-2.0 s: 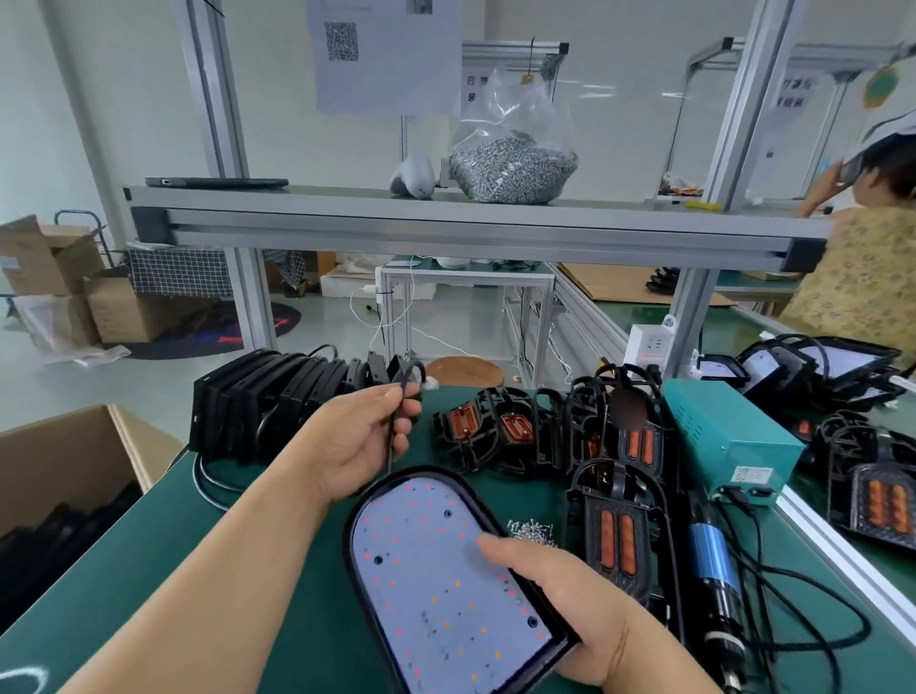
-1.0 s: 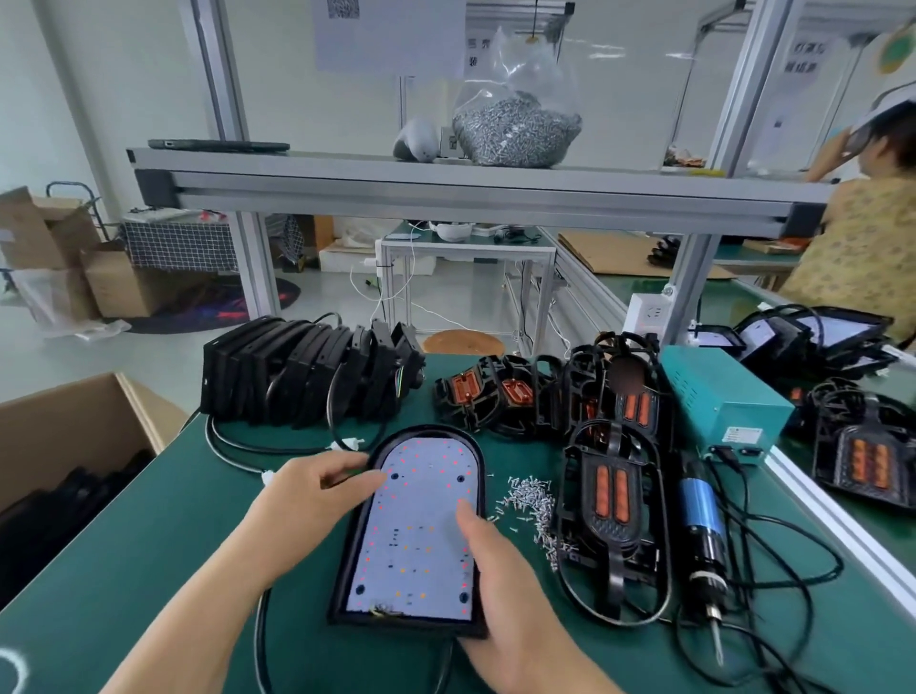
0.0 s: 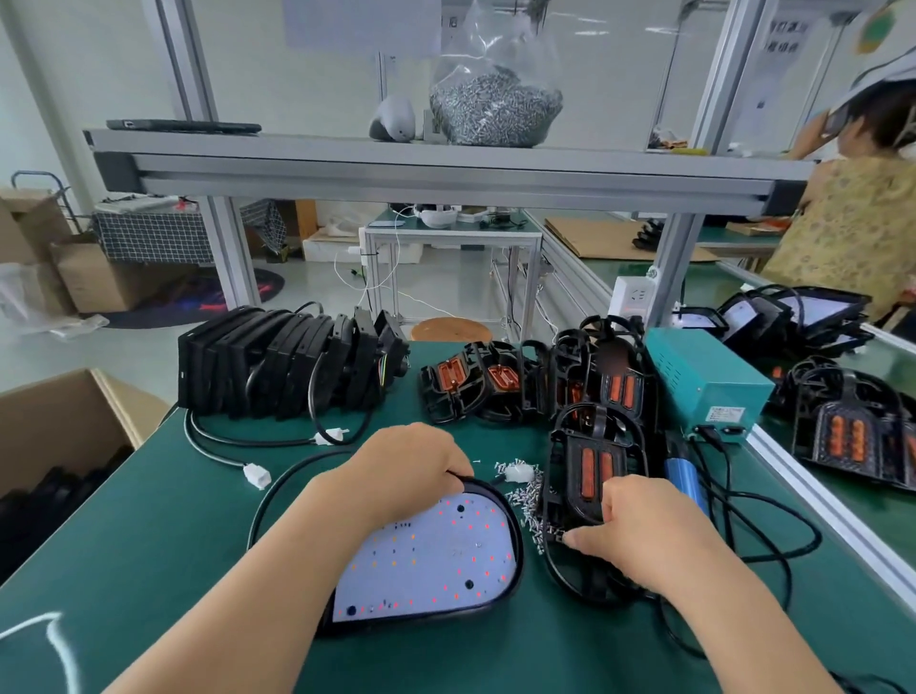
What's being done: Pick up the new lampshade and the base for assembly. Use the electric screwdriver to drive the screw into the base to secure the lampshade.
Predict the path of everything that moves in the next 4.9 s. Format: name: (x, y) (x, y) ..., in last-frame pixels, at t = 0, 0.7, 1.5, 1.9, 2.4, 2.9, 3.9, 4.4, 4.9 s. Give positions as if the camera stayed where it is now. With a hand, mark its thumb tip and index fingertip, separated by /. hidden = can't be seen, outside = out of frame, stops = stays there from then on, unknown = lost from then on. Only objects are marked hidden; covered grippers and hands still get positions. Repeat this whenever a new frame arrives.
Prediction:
black lamp base with white LED board and cable: (422, 558) (425, 544) (420, 553) (420, 553) (420, 553) (420, 553) (422, 549) (448, 540) (448, 540)
black lampshade with orange strips: (597, 479) (610, 445) (429, 493) (420, 507) (423, 524) (396, 518) (404, 534) (433, 521) (433, 521)
blue and black electric screwdriver: (686, 482) (686, 482) (686, 482) (686, 482) (686, 482) (686, 482) (681, 478) (691, 468) (633, 389)
left hand: (453, 474)/(444, 482) (452, 460)/(461, 456) (451, 535)/(461, 473) (426, 567)/(453, 481) (434, 582)/(455, 490) (347, 458)/(367, 466) (369, 492)/(372, 480) (427, 452)/(418, 466) (473, 457)/(464, 461)
right hand: (560, 526)/(614, 528) (634, 507)/(635, 496) (467, 502)/(481, 487) (448, 516)/(466, 500) (477, 530)/(468, 516) (484, 526)/(471, 522) (636, 480)/(695, 481) (675, 477)/(683, 469) (599, 395)/(606, 389)

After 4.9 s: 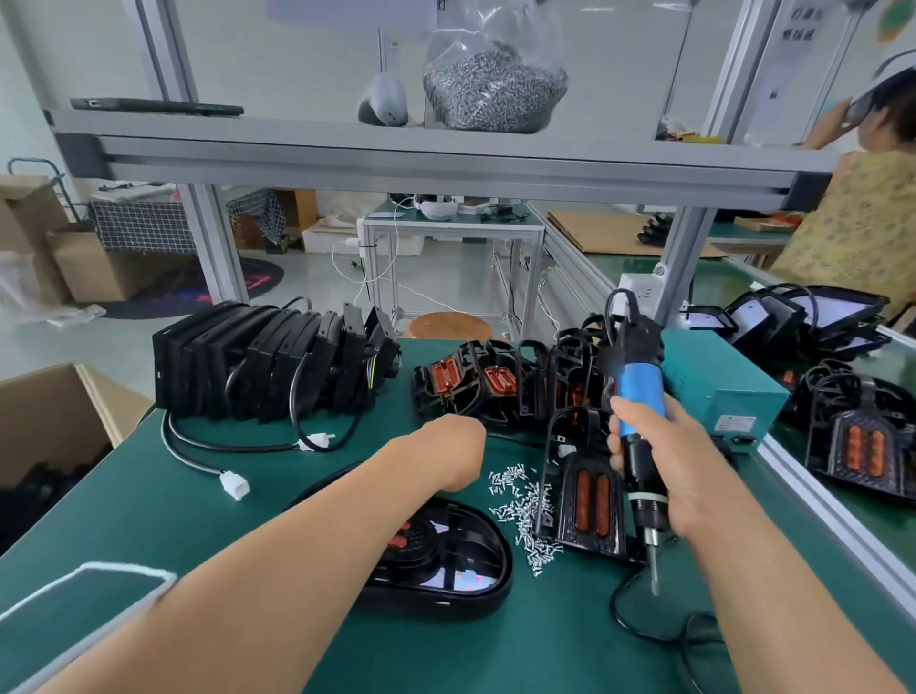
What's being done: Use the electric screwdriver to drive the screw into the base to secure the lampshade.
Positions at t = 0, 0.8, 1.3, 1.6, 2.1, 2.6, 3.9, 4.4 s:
blue and black electric screwdriver: (640, 401) (616, 354) (621, 347) (625, 347) (611, 352) (632, 355) (625, 361) (654, 349)
left hand: (466, 467)/(456, 471) (465, 479)/(460, 492) (470, 481)/(465, 468) (488, 479)/(490, 457) (486, 486)/(484, 483) (462, 484)/(473, 488) (472, 485)/(472, 497) (497, 472)/(496, 465)
right hand: (602, 404)/(609, 397) (562, 345)/(586, 346) (564, 336)/(592, 334) (570, 335)/(597, 333) (560, 343)/(586, 337) (573, 344)/(602, 346) (569, 350)/(598, 349) (600, 334)/(626, 334)

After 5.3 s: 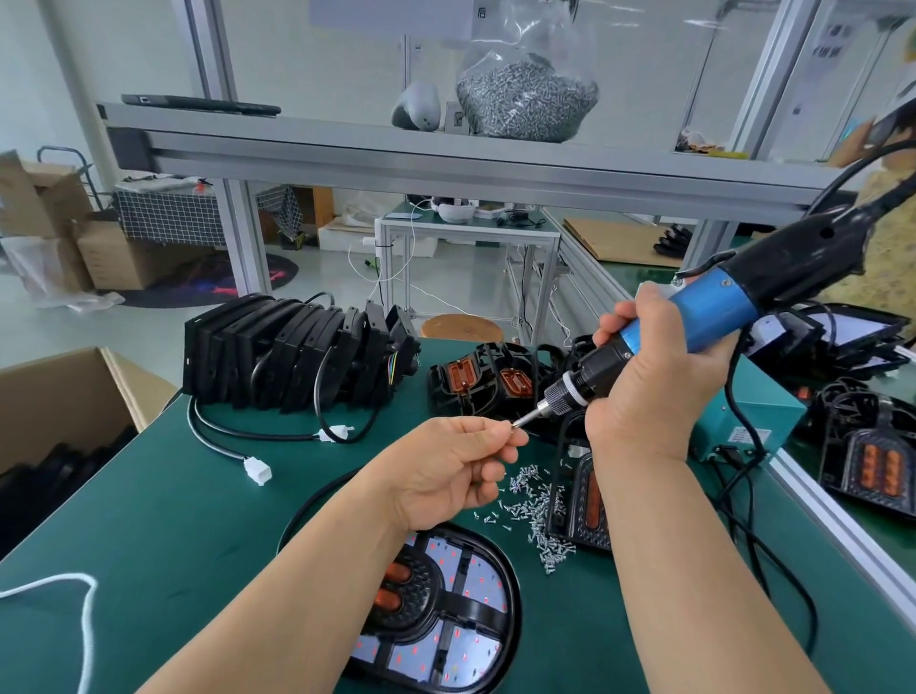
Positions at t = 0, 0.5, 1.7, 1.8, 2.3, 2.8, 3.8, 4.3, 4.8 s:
black lamp base with white LED board and cable: (437, 611) (437, 611) (424, 606) (422, 608) (422, 607) (418, 609) (417, 608) (418, 609) (412, 591)
black lampshade with orange strips: (408, 591) (408, 591) (400, 578) (398, 579) (396, 578) (390, 579) stops
blue and black electric screwdriver: (704, 312) (699, 316) (446, 407) (442, 409) (446, 404) (424, 420) (432, 404) (430, 405) (579, 371)
left hand: (516, 431)/(530, 444) (515, 428)/(532, 447) (450, 518)/(438, 518) (447, 518)/(439, 518) (449, 517)/(438, 517) (438, 505)/(440, 507) (431, 515)/(414, 526) (434, 516)/(419, 534) (449, 505)/(437, 525)
right hand: (640, 289)/(671, 281) (636, 294)/(664, 282) (392, 428)/(413, 404) (391, 431)/(409, 403) (393, 428)/(414, 406) (372, 449)/(393, 428) (382, 428)/(394, 418) (382, 429)/(404, 417) (518, 351)/(539, 314)

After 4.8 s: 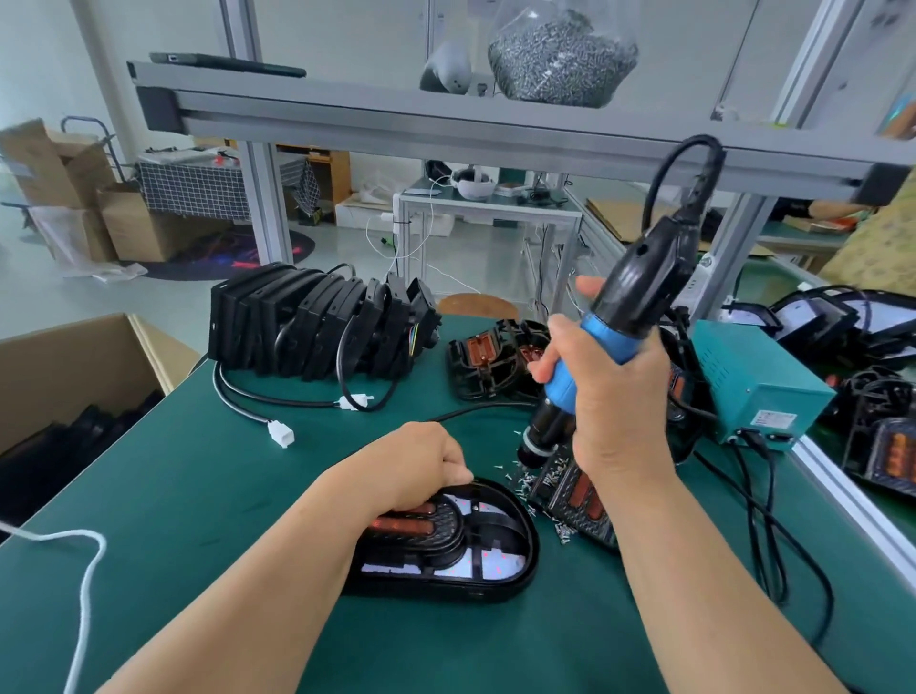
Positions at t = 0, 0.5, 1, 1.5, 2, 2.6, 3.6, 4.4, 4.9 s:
black lamp base with white LED board and cable: (437, 547) (418, 569) (418, 569) (418, 569) (418, 569) (418, 569) (418, 569) (423, 561) (434, 553)
black lampshade with orange strips: (418, 525) (405, 553) (405, 553) (405, 553) (405, 553) (405, 553) (405, 553) (420, 557) (435, 548)
blue and black electric screwdriver: (608, 341) (637, 354) (637, 351) (648, 360) (657, 360) (684, 333) (661, 317) (620, 358) (579, 390)
small silver screw: hidden hidden hidden hidden hidden (500, 432) (502, 432) (482, 486) (485, 479)
left hand: (468, 473)/(455, 491) (455, 459)/(434, 471) (502, 465)/(500, 465) (497, 467)/(486, 462) (503, 424)/(495, 431) (494, 435)/(502, 433) (488, 424)/(504, 438) (443, 457)/(457, 454) (433, 457)/(432, 468)
right hand: (547, 319)/(569, 283) (579, 332)/(602, 295) (582, 331)/(607, 295) (588, 335)/(616, 295) (608, 331)/(635, 295) (637, 291)/(676, 262) (606, 282)/(644, 249) (553, 336)/(580, 296) (508, 381)/(532, 346)

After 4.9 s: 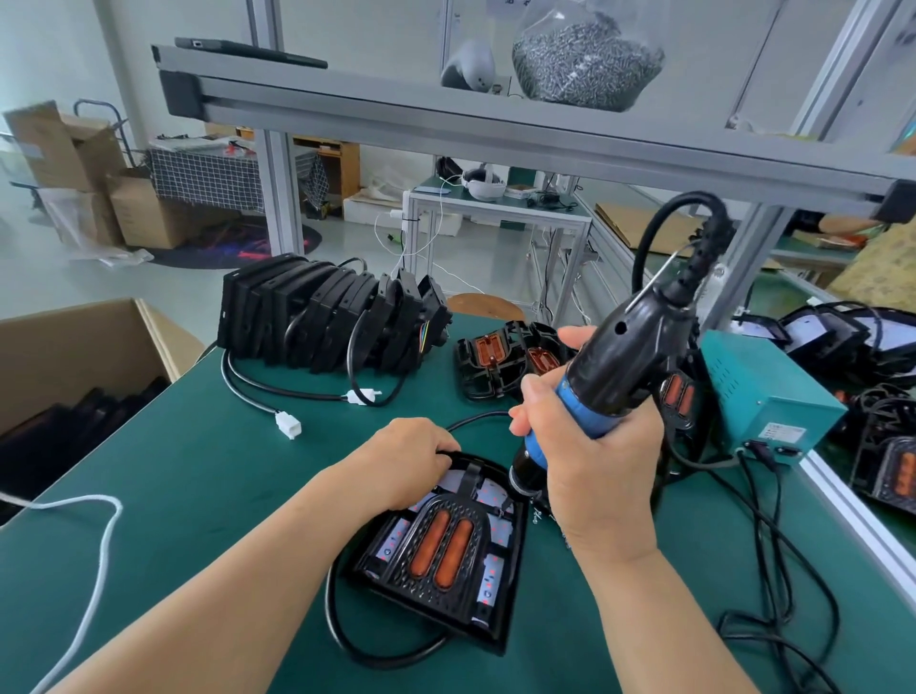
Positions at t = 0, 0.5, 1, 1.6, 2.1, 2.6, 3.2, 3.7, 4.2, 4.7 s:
black lamp base with white LED board and cable: (439, 552) (431, 558) (423, 556) (423, 556) (423, 556) (428, 558) (458, 568) (457, 568) (459, 570) (471, 575)
black lampshade with orange strips: (441, 547) (431, 553) (422, 551) (422, 551) (422, 551) (427, 552) (459, 566) (460, 565) (460, 569) (472, 575)
blue and black electric screwdriver: (598, 393) (608, 387) (668, 368) (677, 364) (662, 367) (604, 395) (603, 402) (607, 397) (588, 405) (596, 419)
left hand: (440, 456)/(438, 467) (438, 451)/(445, 466) (508, 489)/(499, 480) (502, 480)/(505, 474) (480, 467)/(490, 433) (468, 446)/(437, 475) (469, 451)/(441, 473) stops
right hand: (526, 382)/(552, 348) (547, 363)/(577, 325) (613, 330)/(650, 300) (624, 325)/(654, 297) (604, 332)/(634, 303) (546, 377)/(546, 372) (539, 384)/(541, 401) (550, 379)/(549, 372) (521, 389)/(543, 388) (535, 403)/(548, 407)

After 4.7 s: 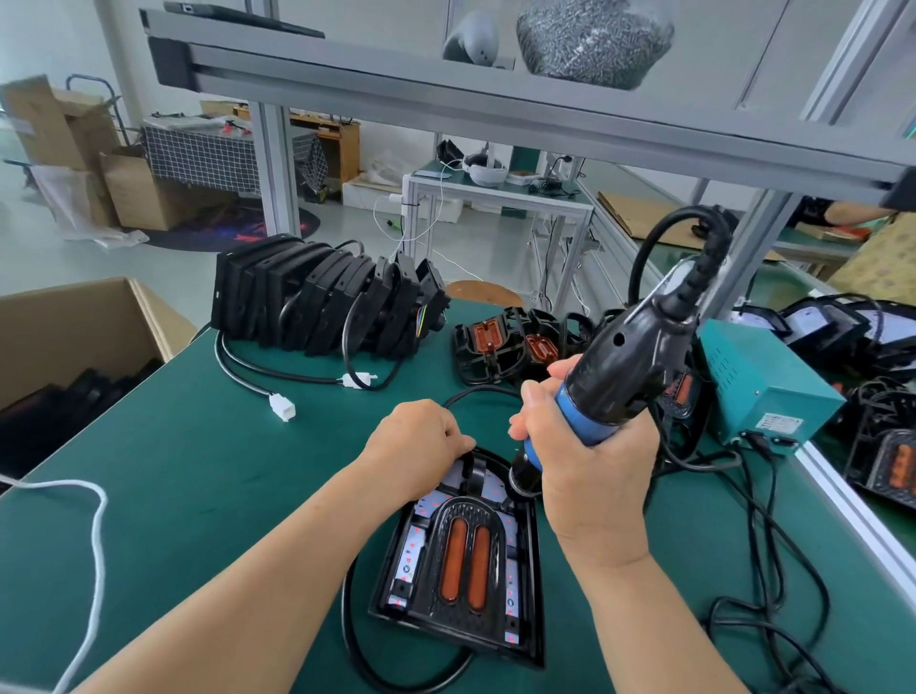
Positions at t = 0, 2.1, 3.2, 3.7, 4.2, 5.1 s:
black lamp base with white LED board and cable: (464, 558) (425, 552) (425, 552) (425, 552) (433, 501) (432, 501)
black lampshade with orange strips: (465, 558) (423, 547) (423, 547) (423, 547) (443, 494) (444, 493)
blue and black electric screwdriver: (594, 403) (715, 367) hidden hidden (716, 353) (639, 368)
small silver screw: hidden (524, 421) (512, 413) (512, 432) (513, 460) (503, 473)
left hand: (468, 434)/(440, 453) (512, 427)/(512, 435) (500, 415)/(506, 431) (472, 441)/(490, 434) (443, 433)/(439, 437) (440, 432)/(436, 430)
right hand: (532, 386)/(545, 391) (673, 329)/(698, 310) unknown

